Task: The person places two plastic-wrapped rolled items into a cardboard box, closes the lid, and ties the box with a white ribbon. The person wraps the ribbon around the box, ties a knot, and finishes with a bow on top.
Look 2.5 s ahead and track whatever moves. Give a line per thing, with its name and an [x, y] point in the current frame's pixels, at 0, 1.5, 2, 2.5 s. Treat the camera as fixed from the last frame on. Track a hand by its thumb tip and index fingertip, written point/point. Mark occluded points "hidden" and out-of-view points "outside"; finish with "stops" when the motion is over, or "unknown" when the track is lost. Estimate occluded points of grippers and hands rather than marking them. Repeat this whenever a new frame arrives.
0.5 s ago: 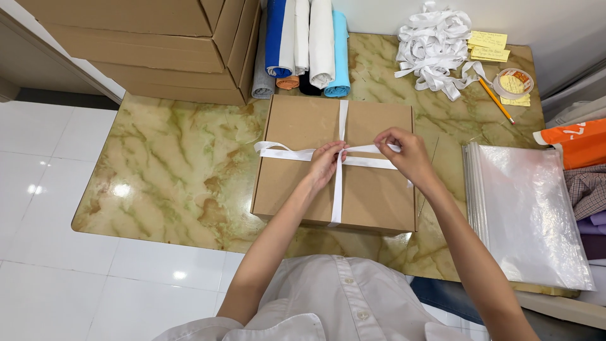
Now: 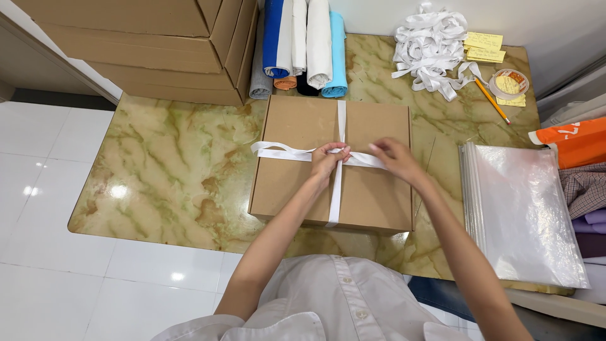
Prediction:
left hand: [348, 149]/[343, 145] [324, 160]/[325, 160] [331, 155]/[331, 156] [336, 153]/[338, 157]
right hand: [371, 148]/[372, 146] [351, 156]/[353, 168] [345, 155]/[349, 166] [349, 150]/[351, 164]

